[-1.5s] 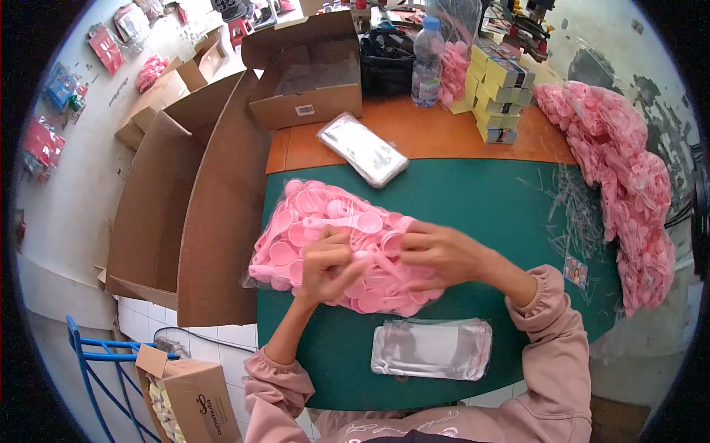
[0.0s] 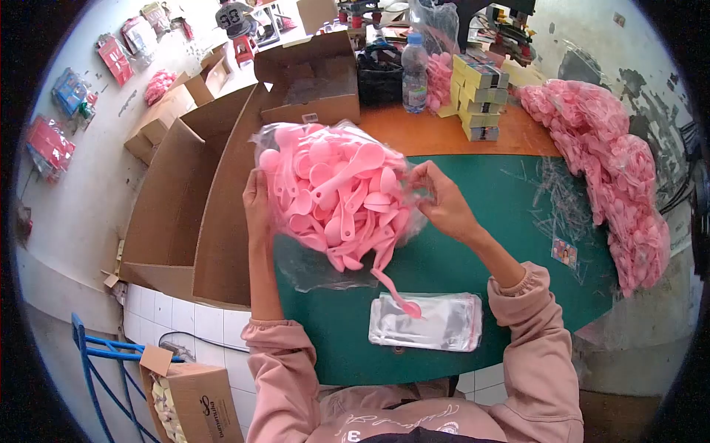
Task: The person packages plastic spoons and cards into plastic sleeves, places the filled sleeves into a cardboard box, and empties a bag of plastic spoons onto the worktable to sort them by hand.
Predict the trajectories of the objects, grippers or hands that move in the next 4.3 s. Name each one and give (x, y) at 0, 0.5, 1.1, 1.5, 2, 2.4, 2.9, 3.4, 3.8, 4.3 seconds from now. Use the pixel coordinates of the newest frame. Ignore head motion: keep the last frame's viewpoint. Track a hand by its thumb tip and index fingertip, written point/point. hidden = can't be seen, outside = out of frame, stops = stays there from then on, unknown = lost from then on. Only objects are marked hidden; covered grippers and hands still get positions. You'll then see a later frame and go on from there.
clear plastic bag: (335, 197) (336, 202) (332, 199) (327, 170) (318, 169) (464, 116) (646, 115) (650, 149) hidden hidden
heap of pink plastic spoons: (335, 194) (354, 233) (358, 238) (362, 245) stops
bunch of pink plastic spoons: hidden hidden hidden hidden hidden hidden hidden hidden (422, 219) (477, 200)
left hand: (265, 175)/(276, 169) (259, 191)/(276, 188) (263, 193)/(279, 189) (261, 193)/(278, 182) (260, 188)/(266, 171) (265, 216)/(271, 201) (300, 292)/(278, 262) (268, 233)/(283, 222) (257, 209)/(280, 199) (265, 207)/(286, 199)
right hand: (420, 207)/(410, 183) (428, 236)/(424, 236) (389, 177)/(390, 176) (397, 138)/(393, 138) (420, 128)/(414, 116) (534, 117)/(531, 100) (641, 137)/(644, 132) (430, 240)/(407, 210) (431, 232)/(416, 217) (486, 216)/(482, 215)

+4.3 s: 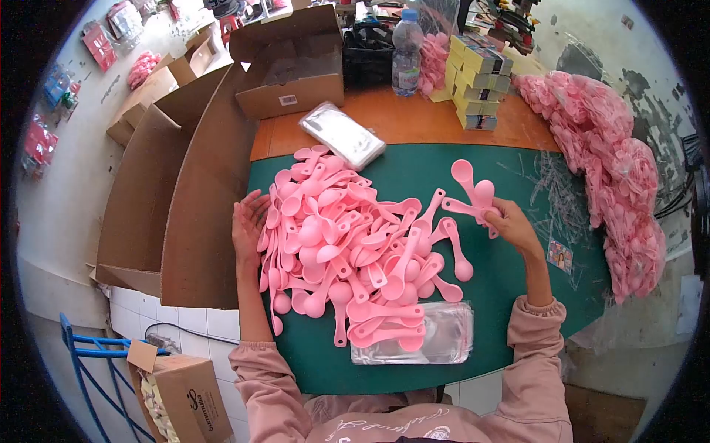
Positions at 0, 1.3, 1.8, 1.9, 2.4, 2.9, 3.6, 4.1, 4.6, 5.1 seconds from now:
bunch of pink plastic spoons: (474, 199) (471, 175) (468, 166) (478, 156) (467, 162) (497, 168) (497, 168) (497, 168) hidden hidden
bunch of pink plastic spoons: hidden hidden hidden hidden hidden hidden hidden (413, 220) (456, 169) (489, 142)
right hand: (482, 217)/(477, 214) (478, 175)/(474, 174) (468, 175)/(459, 168) (480, 161)/(477, 155) (470, 171)/(469, 159) (427, 222)/(423, 204) (424, 235)/(425, 211) (420, 237)/(423, 224) (466, 182)/(463, 179) (426, 202)/(413, 172)

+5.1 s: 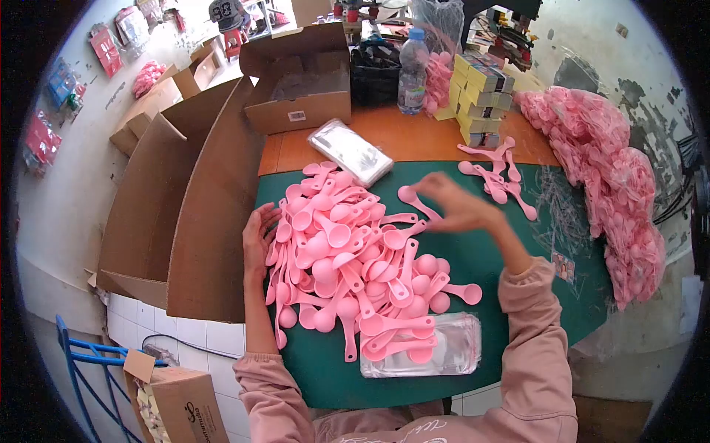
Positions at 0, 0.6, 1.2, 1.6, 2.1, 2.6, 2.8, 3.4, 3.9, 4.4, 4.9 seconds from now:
bunch of pink plastic spoons: hidden (444, 217) (448, 193) (483, 159) hidden hidden hidden hidden hidden hidden hidden
bunch of pink plastic spoons: hidden hidden hidden hidden (416, 274) (468, 229) (476, 217) (496, 171) (461, 220) (484, 163) hidden
right hand: (434, 217)/(421, 189) (455, 232)/(451, 210) (455, 210)/(452, 180) (486, 177)/(487, 150) (431, 285)/(418, 262) (470, 241)/(463, 222) (479, 229)/(471, 208) (499, 175)/(491, 164) (469, 230)/(460, 215) (478, 217)/(475, 184) (441, 289)/(432, 270)

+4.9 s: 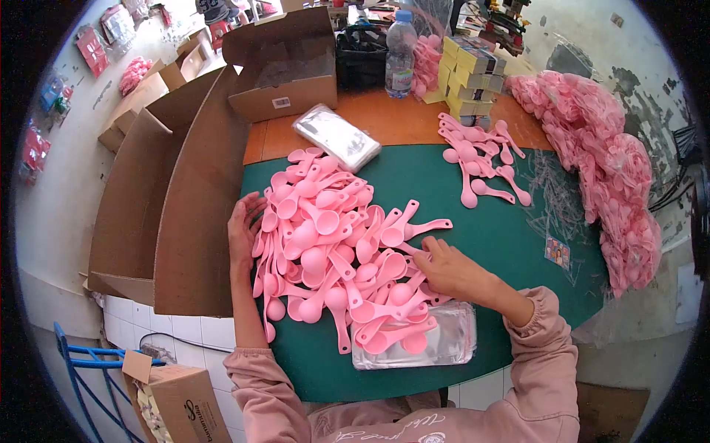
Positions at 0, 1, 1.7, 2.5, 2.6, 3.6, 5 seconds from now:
bunch of pink plastic spoons: hidden (440, 268) (476, 248) (479, 209) (484, 205) hidden hidden
right hand: (433, 277)/(423, 257) (447, 278)/(442, 249) (474, 264)/(453, 251) (485, 218)/(475, 218) (489, 210)/(480, 211) (425, 247)/(417, 229) (451, 289)/(435, 271)

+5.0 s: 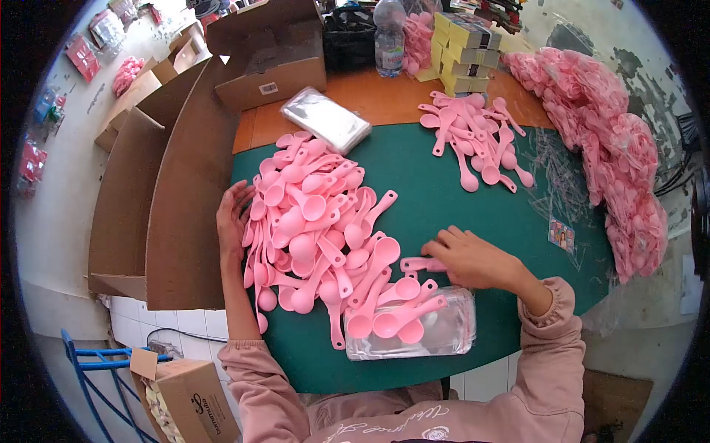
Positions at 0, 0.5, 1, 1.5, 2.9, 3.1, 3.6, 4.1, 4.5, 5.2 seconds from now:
bunch of pink plastic spoons: (426, 265) (429, 275) (407, 316) (465, 134) hidden hidden hidden hidden hidden hidden
bunch of pink plastic spoons: hidden hidden hidden hidden (449, 180) (456, 169) (468, 150) hidden hidden hidden
bunch of pink plastic spoons: hidden hidden hidden hidden hidden hidden hidden (394, 213) (379, 247) (421, 237)
right hand: (448, 275)/(430, 255) (440, 274)/(441, 251) (426, 321)/(418, 305) (476, 157)/(474, 128) (447, 185)/(438, 185) (455, 171)/(440, 164) (466, 144)/(464, 133) (417, 222)/(393, 198) (397, 258)/(382, 227) (436, 256)/(434, 231)

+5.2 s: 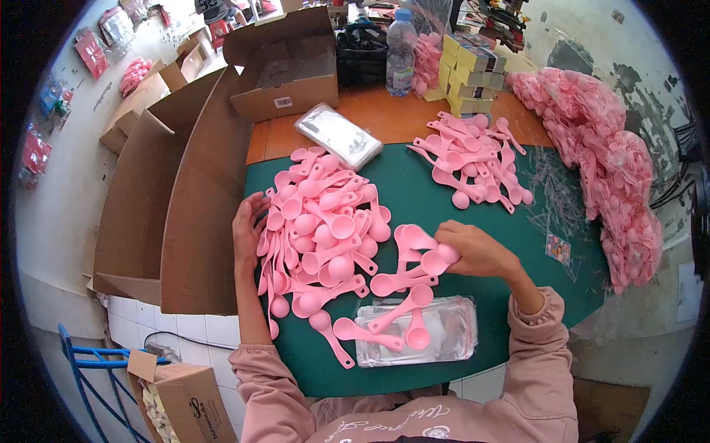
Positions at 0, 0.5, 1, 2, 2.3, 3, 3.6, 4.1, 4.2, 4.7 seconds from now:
bunch of pink plastic spoons: hidden (404, 270) (406, 272) (402, 280) (441, 192) hidden hidden hidden hidden hidden
bunch of pink plastic spoons: hidden hidden hidden hidden hidden (382, 227) (449, 240) (482, 140) (482, 129) hidden
right hand: (442, 268)/(440, 245) (476, 174)/(473, 147) (428, 275)/(409, 259) (424, 288)/(424, 277) (464, 205)/(464, 196) (397, 263)/(370, 256) (440, 267)/(431, 243) (474, 159)/(470, 140) (480, 142)/(475, 125) (407, 259)/(385, 229)

